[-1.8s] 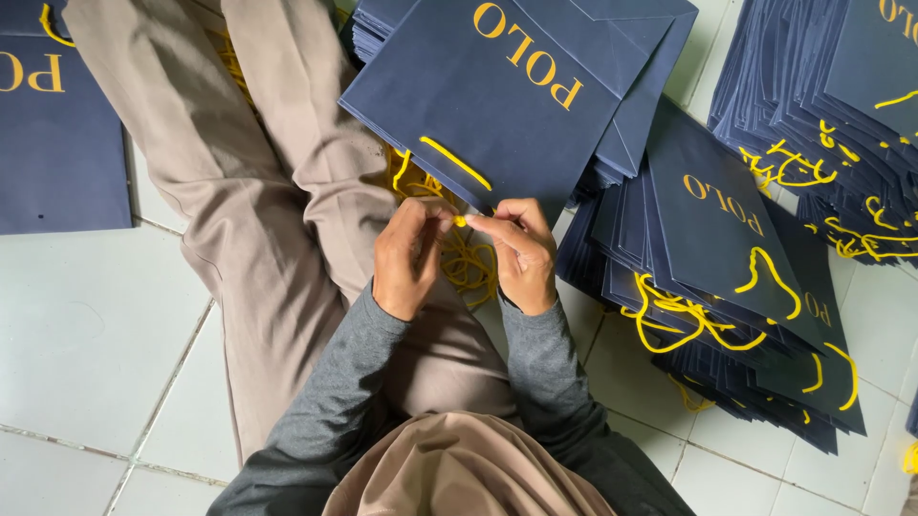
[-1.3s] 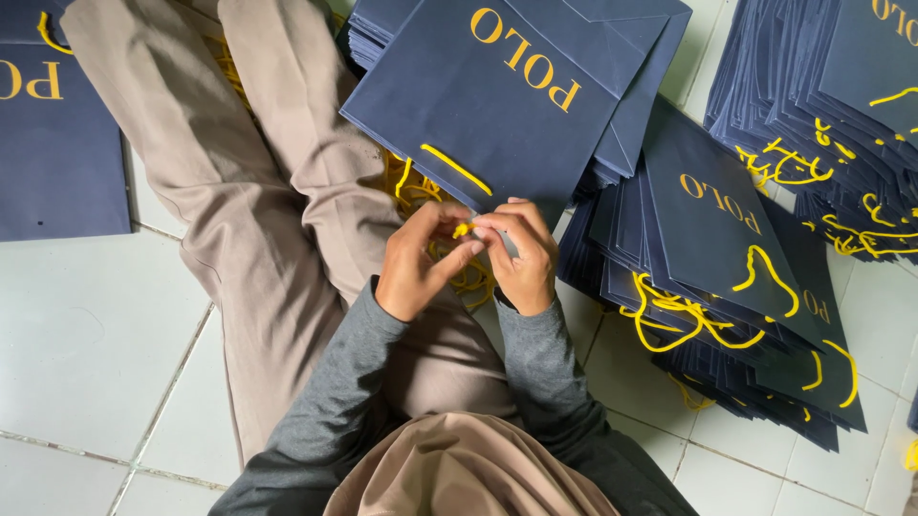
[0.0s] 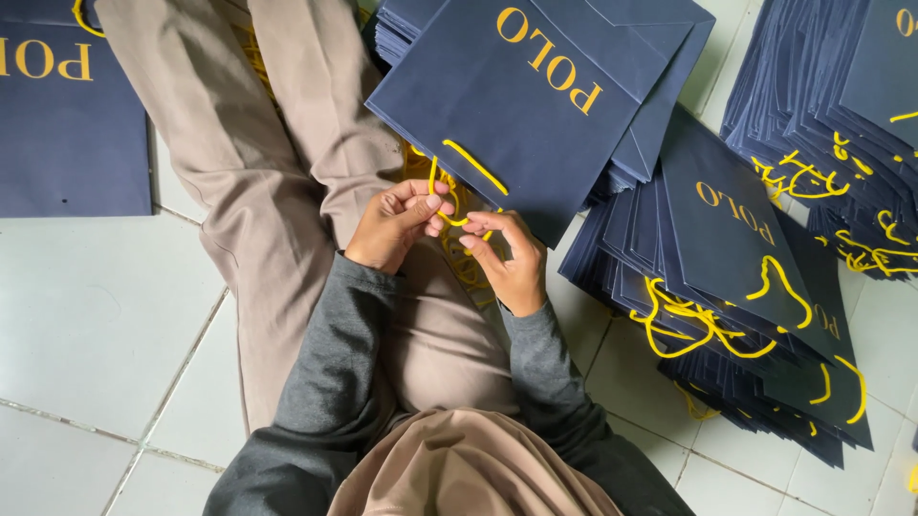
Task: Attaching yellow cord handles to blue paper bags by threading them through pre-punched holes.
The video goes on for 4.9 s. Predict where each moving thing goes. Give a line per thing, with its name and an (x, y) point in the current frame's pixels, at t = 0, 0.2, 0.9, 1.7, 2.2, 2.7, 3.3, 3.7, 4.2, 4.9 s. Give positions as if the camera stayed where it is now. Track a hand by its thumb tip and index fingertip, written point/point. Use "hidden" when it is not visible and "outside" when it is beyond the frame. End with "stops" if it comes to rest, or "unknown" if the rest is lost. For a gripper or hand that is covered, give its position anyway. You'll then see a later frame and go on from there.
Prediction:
yellow cord handle: (468, 175) (469, 176) (439, 172) (440, 176) (439, 174) (448, 174) (462, 173) (468, 169) stops
left hand: (439, 195)/(445, 186) (444, 197)/(444, 185) (416, 191)/(414, 185) (413, 187)/(413, 183) (411, 185)/(410, 181) (400, 183)/(403, 184) (431, 196)/(421, 187) (421, 197)/(421, 194) (441, 210)/(428, 190) (434, 217)/(426, 206)
right hand: (460, 235)/(467, 217) (453, 228)/(457, 221) (431, 174)/(434, 170) (433, 182)/(427, 179) (427, 186)/(428, 171) (436, 184)/(419, 183) (431, 184)/(425, 175) (446, 176)/(445, 180) (436, 194)/(434, 190) (448, 196)/(448, 196)

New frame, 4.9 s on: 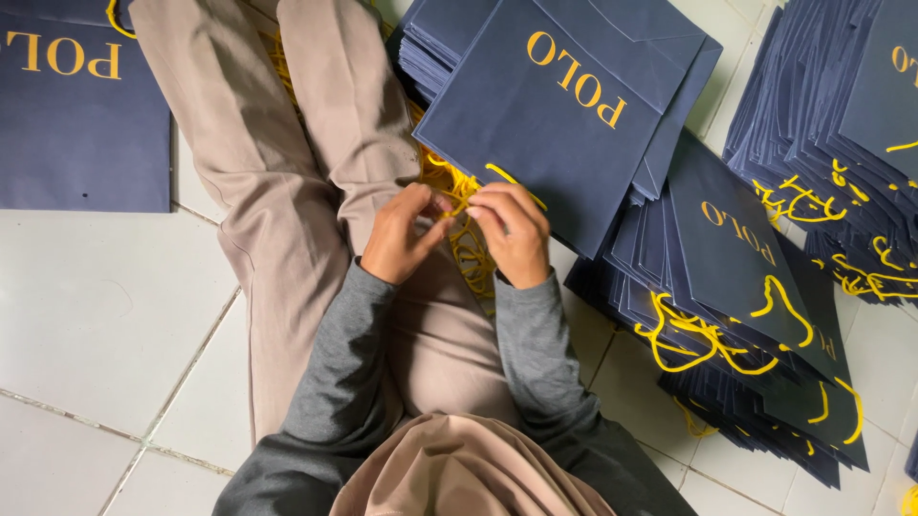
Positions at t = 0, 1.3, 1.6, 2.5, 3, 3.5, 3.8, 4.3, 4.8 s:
navy POLO paper bag: (541, 119) (535, 119) (536, 117) (534, 114) (636, 65) (583, 121) (567, 112) stops
yellow cord handle: (488, 178) (517, 147) (534, 169) (558, 166) (546, 198) (531, 238) (518, 228) (497, 212) (497, 212)
yellow cord handle: hidden hidden hidden hidden hidden hidden hidden (462, 220) (462, 257)
left hand: (452, 222)/(446, 210) (475, 218)/(479, 186) (494, 239)/(508, 204) (505, 212)/(518, 204) (540, 215)/(553, 191) (435, 147)/(442, 122) (411, 161)/(408, 139) (440, 227)/(442, 230) (434, 213)/(446, 204)
right hand: (469, 201)/(469, 201) (529, 211)/(540, 185) (561, 203)/(551, 204) (429, 175)/(430, 96) (581, 121)/(608, 36) (606, 244)/(663, 229) (526, 257)/(561, 241) (468, 237)/(465, 235) (495, 290)/(490, 289)

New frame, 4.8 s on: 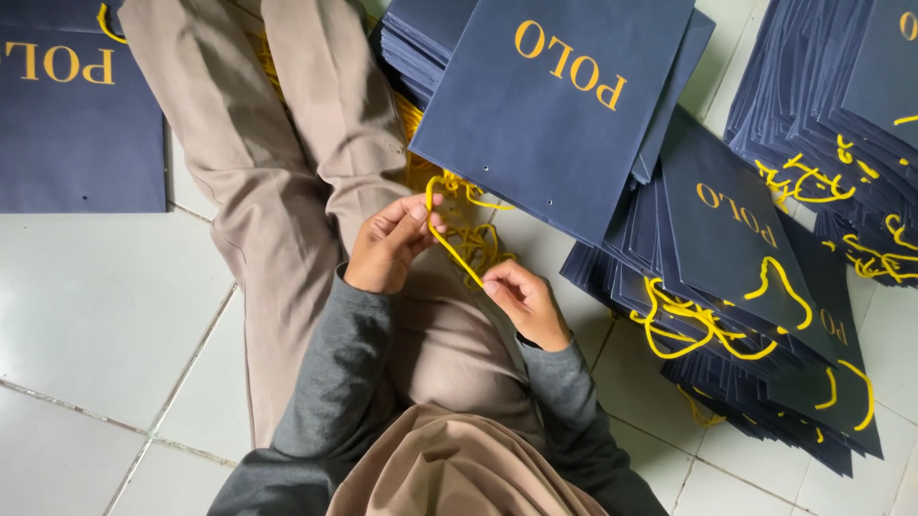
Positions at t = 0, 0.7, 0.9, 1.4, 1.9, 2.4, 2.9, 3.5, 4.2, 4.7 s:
navy POLO paper bag: (548, 100) (548, 100) (548, 100) (548, 100) (548, 100) (548, 100) (548, 100) (536, 105) (498, 127) (494, 128)
yellow cord handle: (452, 251) (433, 240) (409, 231) (416, 246) (407, 256) (410, 253) (538, 264) (536, 198) (487, 218) (485, 212)
left hand: (421, 208)/(434, 198) (376, 191)/(388, 180) (327, 180)/(339, 167) (342, 184)/(358, 173) (333, 187)/(349, 173) (404, 206)/(418, 196) (483, 234)/(491, 216) (480, 190)/(480, 180) (454, 213)/(450, 184) (451, 211)/(452, 184)
right hand: (487, 283)/(482, 282) (520, 303)/(519, 308) (517, 300)/(518, 296) (504, 287)/(500, 269) (502, 289)/(497, 282) (483, 279)/(480, 261) (573, 247)/(568, 232) (511, 181)/(508, 173) (464, 203)/(455, 192) (465, 198)/(458, 191)

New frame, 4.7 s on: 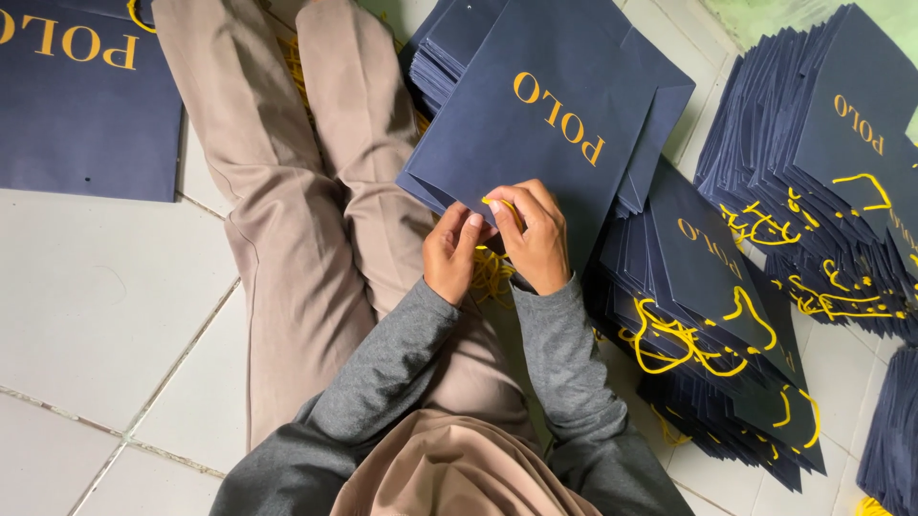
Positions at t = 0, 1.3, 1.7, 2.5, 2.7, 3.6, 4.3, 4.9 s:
yellow cord handle: (512, 216) (498, 216) (500, 238) (502, 218) (492, 208) (494, 216) (501, 194) (494, 189)
left hand: (474, 216)/(476, 192) (479, 216)/(481, 196) (470, 215)/(478, 202) (467, 216)/(465, 204) (483, 246)/(482, 242) (385, 204)/(385, 199) (481, 243)/(474, 237) (487, 244)/(483, 235)
right hand: (495, 202)/(489, 195) (485, 197)/(487, 196) (486, 202)/(488, 198) (488, 228)/(504, 167) (494, 209)/(517, 152) (573, 252)/(567, 239) (549, 232)/(549, 210) (509, 232)/(504, 228)

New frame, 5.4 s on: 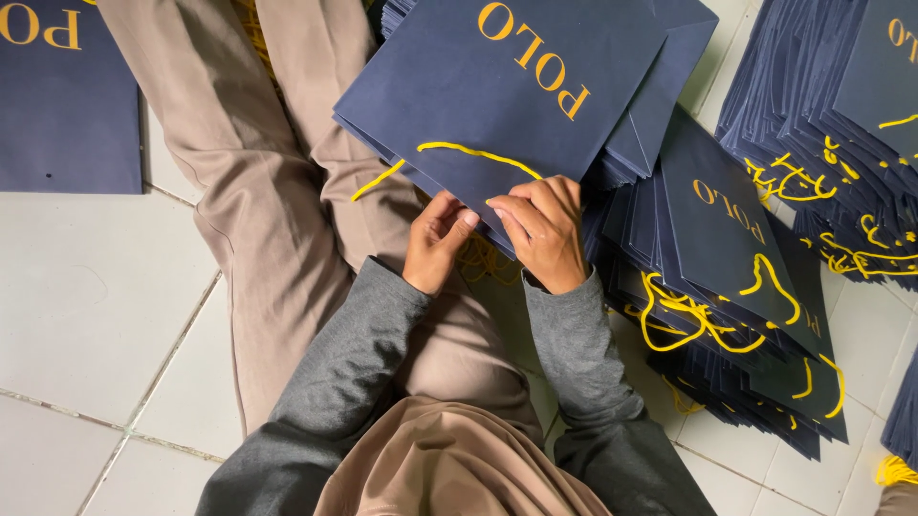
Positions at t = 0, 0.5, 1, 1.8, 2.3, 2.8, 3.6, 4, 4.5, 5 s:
navy POLO paper bag: (503, 100) (500, 102) (502, 103) (521, 67) (523, 62) (523, 62) (512, 78) stops
yellow cord handle: (476, 152) (468, 151) (469, 152) (505, 113) (486, 140) (488, 144) (471, 147) stops
left hand: (479, 213)/(478, 187) (474, 216)/(472, 204) (482, 204)/(476, 192) (465, 260)/(473, 256) (482, 246)/(473, 224) (478, 230)/(480, 217) (463, 222)/(468, 220) (461, 220)/(451, 214) (472, 223)/(464, 219) (460, 219)/(458, 217)
right hand: (499, 202)/(491, 200) (487, 201)/(488, 201) (490, 200)/(492, 197) (541, 176)/(540, 177) (482, 243)/(482, 233) (487, 240)/(484, 240) (473, 214)/(472, 211) (476, 217)/(473, 214) (476, 216)/(476, 216) (480, 218)/(483, 216)

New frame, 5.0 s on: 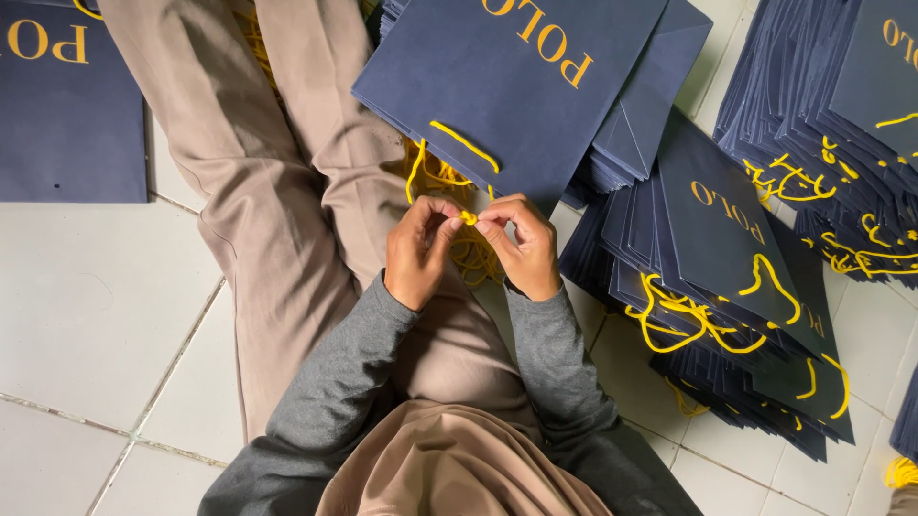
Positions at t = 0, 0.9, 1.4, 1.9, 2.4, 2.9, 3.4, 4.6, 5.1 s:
yellow cord handle: (466, 148) (469, 148) (467, 147) (467, 144) (467, 157) (458, 152) (441, 150) (441, 157) (452, 158)
left hand: (458, 219)/(456, 218) (473, 223)/(469, 220) (435, 201)/(416, 166) (435, 192)/(430, 192) (441, 191)/(441, 192) (413, 178)/(412, 174) (406, 175)/(408, 172) (420, 177)/(416, 174) (415, 179)/(412, 175)
right hand: (477, 218)/(480, 216) (485, 211)/(485, 211) (504, 208)/(504, 210) (497, 219)/(493, 212) (442, 212)/(443, 210) (423, 171)/(418, 172) (424, 163)/(419, 158) (430, 172)/(424, 167) (433, 176)/(431, 169)

